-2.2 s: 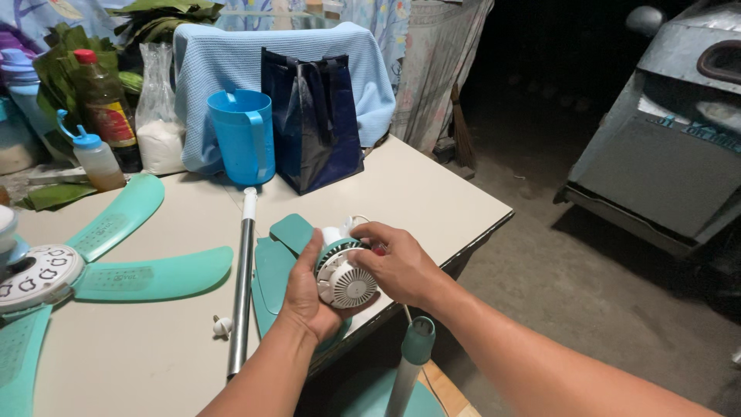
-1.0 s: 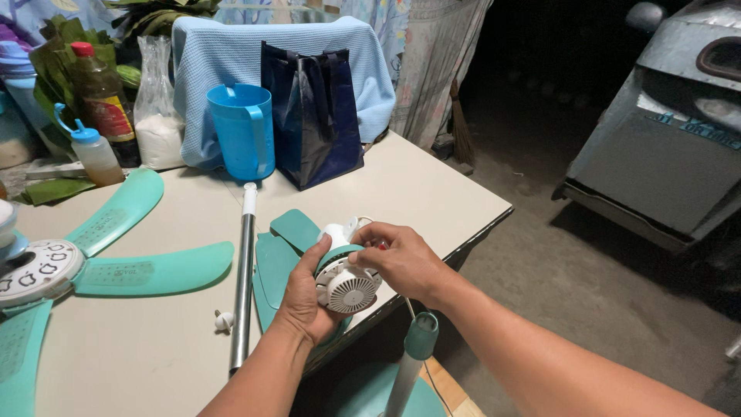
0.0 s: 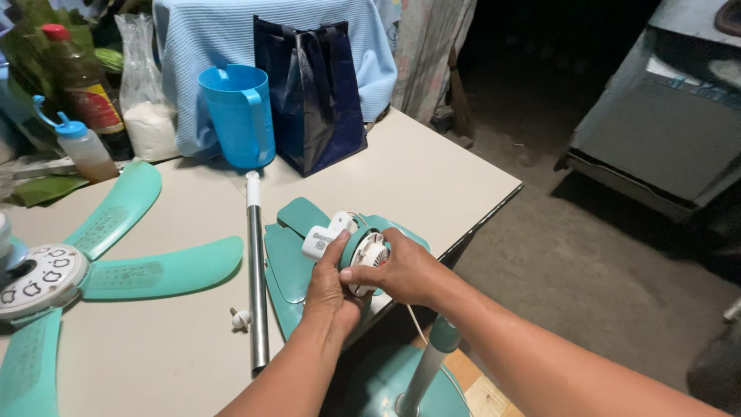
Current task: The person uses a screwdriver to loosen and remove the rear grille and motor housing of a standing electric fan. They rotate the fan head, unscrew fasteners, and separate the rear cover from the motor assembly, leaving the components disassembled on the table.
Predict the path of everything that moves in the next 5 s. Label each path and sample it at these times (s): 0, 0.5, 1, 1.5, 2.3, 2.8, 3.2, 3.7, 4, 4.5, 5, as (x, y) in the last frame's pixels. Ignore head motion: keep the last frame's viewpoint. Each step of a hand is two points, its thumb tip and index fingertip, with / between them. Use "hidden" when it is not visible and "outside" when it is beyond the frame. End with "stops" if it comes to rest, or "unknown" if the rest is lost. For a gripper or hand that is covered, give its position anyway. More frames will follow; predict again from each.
white and teal fan motor head: (353, 250) (367, 229) (376, 228) (377, 233) (368, 238) (364, 240) (366, 247) (365, 247) (365, 247) (362, 253) (355, 247)
red-handled screwdriver: (382, 254) (394, 239) (402, 241) (398, 245) (388, 246) (389, 249) (391, 253) (389, 254) (389, 255) (393, 255) (395, 249)
left hand: (344, 233)/(351, 234) (353, 210)/(365, 215) (345, 218)/(329, 218) (367, 218)/(364, 222) (357, 224)/(358, 233) (345, 233)/(357, 234) (349, 233)/(358, 233) (348, 231)/(355, 237) (350, 229)/(354, 239) (348, 231)/(351, 236) (239, 270)/(229, 279)
right hand: (342, 278)/(373, 241) (359, 257)/(391, 224) (370, 260)/(402, 205) (371, 264)/(398, 204) (364, 271)/(384, 212) (362, 271)/(374, 222) (363, 274)/(378, 226) (361, 276)/(375, 228) (362, 277)/(373, 230) (363, 274)/(374, 233) (364, 265)/(380, 229)

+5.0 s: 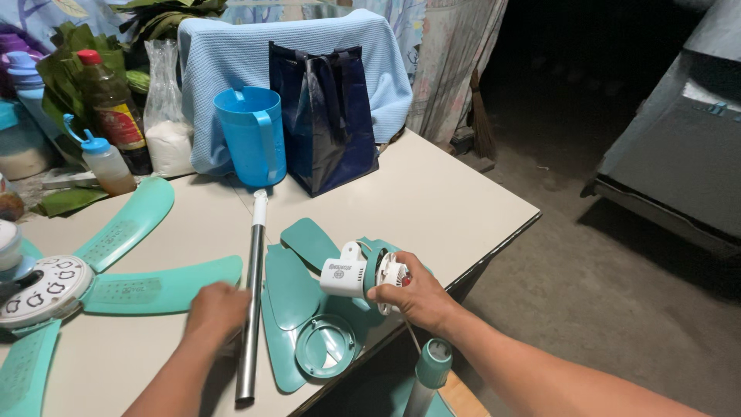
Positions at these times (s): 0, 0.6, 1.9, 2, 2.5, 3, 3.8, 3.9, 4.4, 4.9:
white and teal fan motor head: (365, 275) (367, 275) (369, 269) (369, 268) (376, 258) (354, 260) (351, 258) (353, 260) (349, 263) (346, 260)
red-handled screwdriver: (405, 279) (407, 281) (409, 275) (410, 275) (408, 269) (384, 271) (387, 270) (384, 273) (376, 280) (379, 267)
left hand: (250, 290)/(241, 298) (225, 315)/(228, 319) (278, 280)/(276, 283) (299, 259)/(294, 269) (354, 222)/(353, 247) (338, 229)/(345, 240) (328, 233)/(349, 234) (329, 231)/(353, 235) (324, 235)/(344, 235) (318, 239)/(345, 235)
right hand: (372, 294)/(392, 257) (374, 296)/(396, 256) (374, 289)/(393, 253) (375, 288)/(393, 253) (372, 282)/(393, 248) (354, 300)/(376, 226) (347, 291)/(374, 244) (349, 297)/(376, 238) (340, 304)/(376, 229) (333, 284)/(372, 242)

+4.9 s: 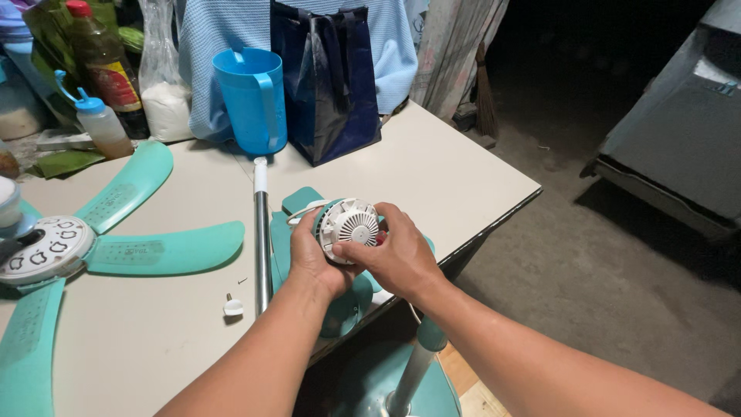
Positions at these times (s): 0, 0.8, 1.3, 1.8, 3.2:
white and teal fan motor head: (347, 229) (335, 223) (355, 215) (352, 215) (356, 225)
left hand: (318, 207)/(346, 204) (318, 209)/(333, 204) (347, 205)/(354, 198) (348, 195)/(361, 206) (333, 193)/(345, 205)
right hand: (335, 252)/(374, 212) (334, 261)/(360, 233) (358, 234)/(364, 227) (358, 237)/(374, 209) (372, 205)/(363, 243)

